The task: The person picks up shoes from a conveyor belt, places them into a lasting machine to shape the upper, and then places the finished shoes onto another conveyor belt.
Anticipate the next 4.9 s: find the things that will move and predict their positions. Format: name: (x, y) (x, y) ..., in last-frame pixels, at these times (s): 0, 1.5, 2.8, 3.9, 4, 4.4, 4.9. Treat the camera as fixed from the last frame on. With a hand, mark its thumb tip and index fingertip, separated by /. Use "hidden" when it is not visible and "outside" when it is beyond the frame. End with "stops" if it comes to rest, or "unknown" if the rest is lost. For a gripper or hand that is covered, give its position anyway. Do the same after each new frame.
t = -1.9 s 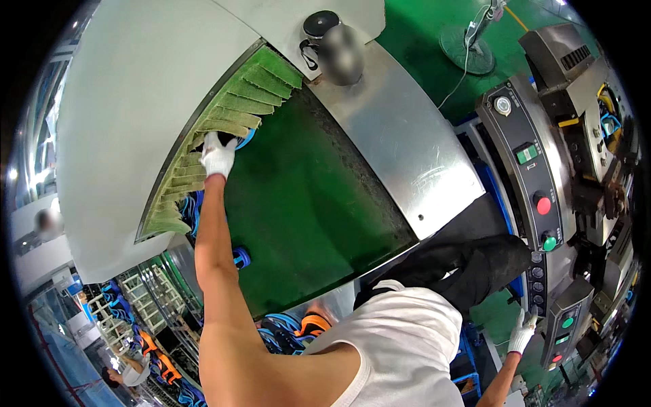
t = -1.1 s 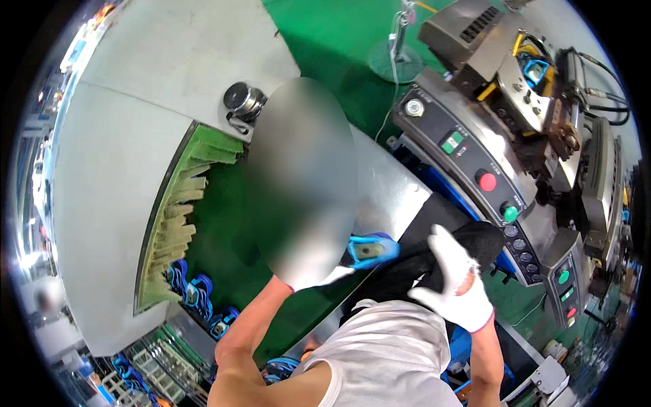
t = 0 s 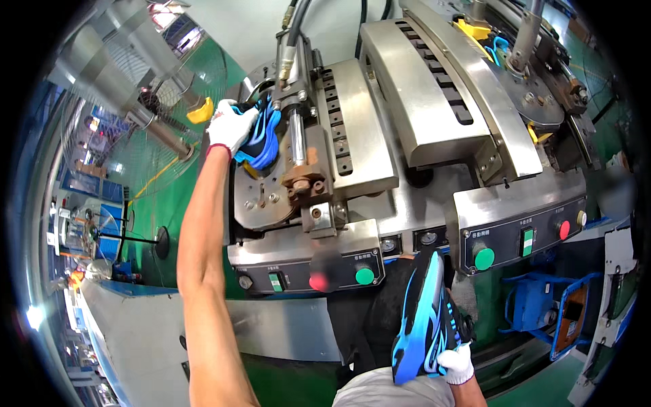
black and blue sneaker: (429, 317) (273, 134) (238, 113) stops
black and blue sneaker: (258, 132) (254, 334) (563, 374) hidden hidden hidden hidden
left hand: (256, 111)/(232, 106) (276, 347)/(262, 341) outside/(536, 397) (401, 344)/(404, 334) (363, 339)/(363, 331) outside outside
right hand: (436, 358)/(443, 310) (253, 141)/(276, 119) (538, 370)/(554, 360) (540, 299)/(556, 291) (495, 303)/(512, 287) (414, 301)/(417, 275) (386, 289)/(380, 264)

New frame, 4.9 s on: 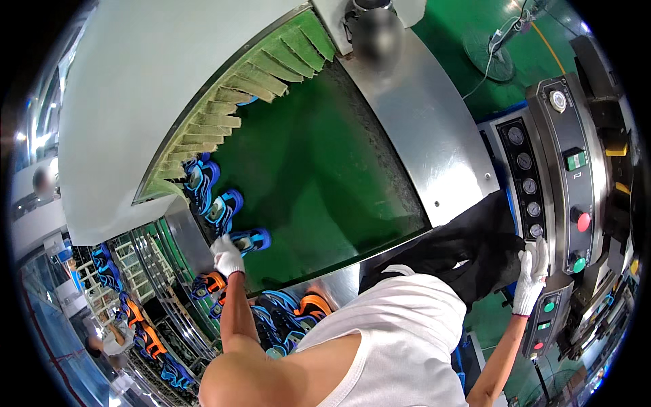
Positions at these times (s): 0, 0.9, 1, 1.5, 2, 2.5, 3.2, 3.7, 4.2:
black and blue sneaker: (609, 306) (609, 306) (609, 306) (609, 306) (609, 306) (601, 290) (595, 351) (515, 281) (515, 271)
black and blue sneaker: (247, 241) (394, 195) (393, 192) (484, 240) (503, 321) (503, 332) (512, 350) (608, 314) (604, 295)
left hand: (230, 235)/(226, 236) (364, 190)/(378, 157) (363, 196)/(378, 168) (480, 224)/(483, 214) (559, 341)/(579, 345) (608, 288)/(617, 281) unknown
right hand: (528, 254)/(541, 240) (491, 296)/(512, 284) (489, 303)/(508, 292) (468, 266)/(504, 246) (482, 324)/(492, 311) (478, 333)/(478, 321) (490, 346)/(491, 348) (606, 318)/(598, 325) (605, 285)/(603, 293)

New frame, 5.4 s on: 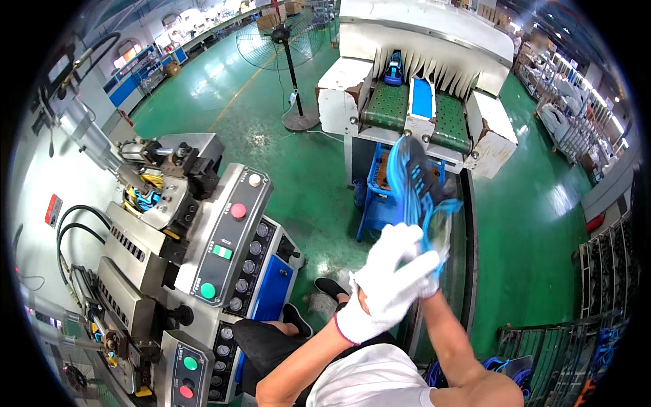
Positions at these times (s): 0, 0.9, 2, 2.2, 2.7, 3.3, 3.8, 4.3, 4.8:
black and blue sneaker: (99, 344) (99, 344) (99, 344) (99, 344) (99, 344) (121, 340) (117, 395) outside outside
black and blue sneaker: hidden hidden outside outside outside (262, 344) (206, 342) (106, 375) (123, 340)
left hand: (411, 284)/(426, 259) (283, 377)/(273, 369) outside outside outside (124, 334)/(114, 343) outside outside outside
right hand: (407, 233)/(430, 208) (426, 149)/(436, 143) (251, 337)/(231, 335) (269, 389)/(247, 387) outside (289, 357)/(277, 330) (250, 342)/(238, 316) (105, 347)/(107, 343) (127, 334)/(127, 326)

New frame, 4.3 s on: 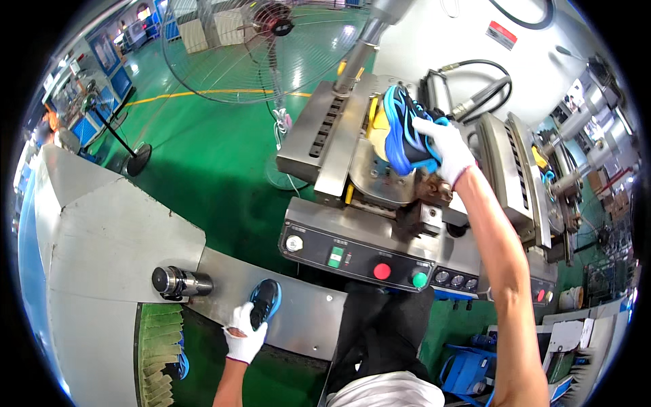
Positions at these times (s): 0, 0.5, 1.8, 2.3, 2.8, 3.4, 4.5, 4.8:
black and blue sneaker: (263, 304) (261, 302) (440, 340) (529, 382) (571, 369) (582, 361) stops
black and blue sneaker: (410, 130) (398, 130) (415, 101) stops
left hand: (264, 325)/(250, 306) (270, 327)/(261, 313) (450, 341)/(443, 337) (476, 384)/(497, 372) (431, 360)/(438, 348) (439, 353)/(448, 342) outside outside
right hand: (416, 121)/(417, 122) (384, 128)/(389, 127) (392, 379)/(432, 339) (510, 387)/(519, 388) (571, 361)/(567, 370) (564, 371)/(567, 379) (436, 300)/(436, 279) (425, 318)/(424, 295)

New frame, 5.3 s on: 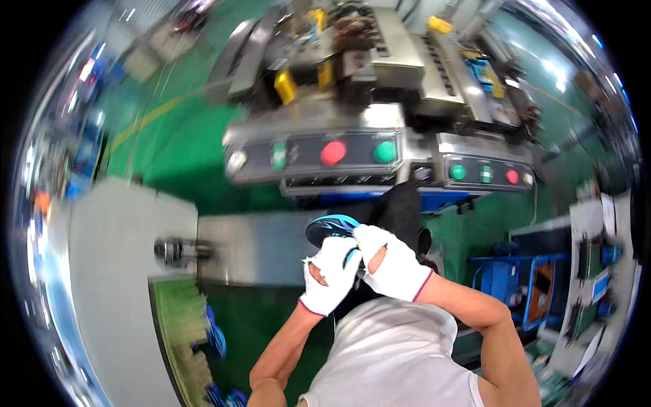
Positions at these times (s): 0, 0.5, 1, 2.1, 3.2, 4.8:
black and blue sneaker: (482, 76) (482, 76) (462, 73) (394, 233) (412, 231) hidden
black and blue sneaker: (336, 234) (489, 253) (509, 228) (478, 83) (492, 54) (492, 54)
left hand: (356, 254)/(354, 245) (493, 99)/(491, 77) (470, 56)/(469, 54) (387, 229)/(391, 231) (426, 231)/(433, 223) (437, 261)/(441, 252)
right hand: (362, 264)/(355, 236) (480, 278)/(472, 255) (480, 266)/(480, 253) (473, 74)/(479, 77) (438, 261)/(472, 228) (570, 308)/(572, 311)

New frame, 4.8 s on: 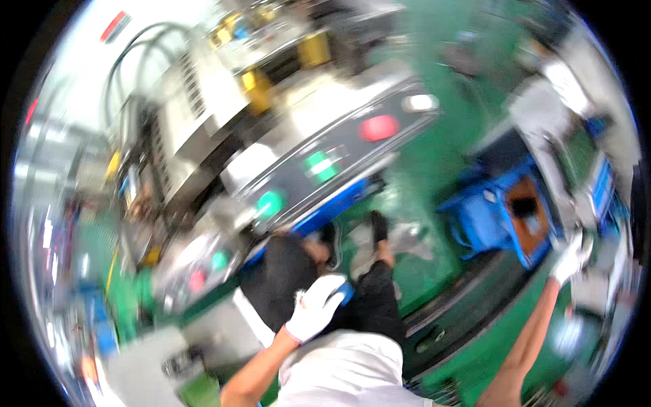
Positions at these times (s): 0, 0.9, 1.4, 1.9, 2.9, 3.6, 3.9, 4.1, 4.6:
black and blue sneaker: (148, 178) (148, 178) (148, 178) (148, 178) (163, 312) (227, 336) stops
black and blue sneaker: hidden (253, 392) (243, 348) (278, 297) (238, 239) (167, 163) (163, 164) (162, 164) (166, 168)
left hand: (339, 295)/(340, 283) (254, 389)/(251, 399) (251, 357)/(237, 347) (140, 212)/(127, 200) (166, 327)/(147, 323) (234, 350)/(219, 347) (234, 348)/(219, 345) (231, 346)/(216, 344) (228, 346)/(214, 344)
right hand: (576, 233)/(581, 231) (372, 226)/(374, 203) (255, 354)/(231, 332) (289, 324)/(283, 288) (251, 270)/(253, 244) (153, 163)/(158, 152) (150, 165)/(155, 148) (150, 165)/(153, 150) (155, 169)/(159, 152)

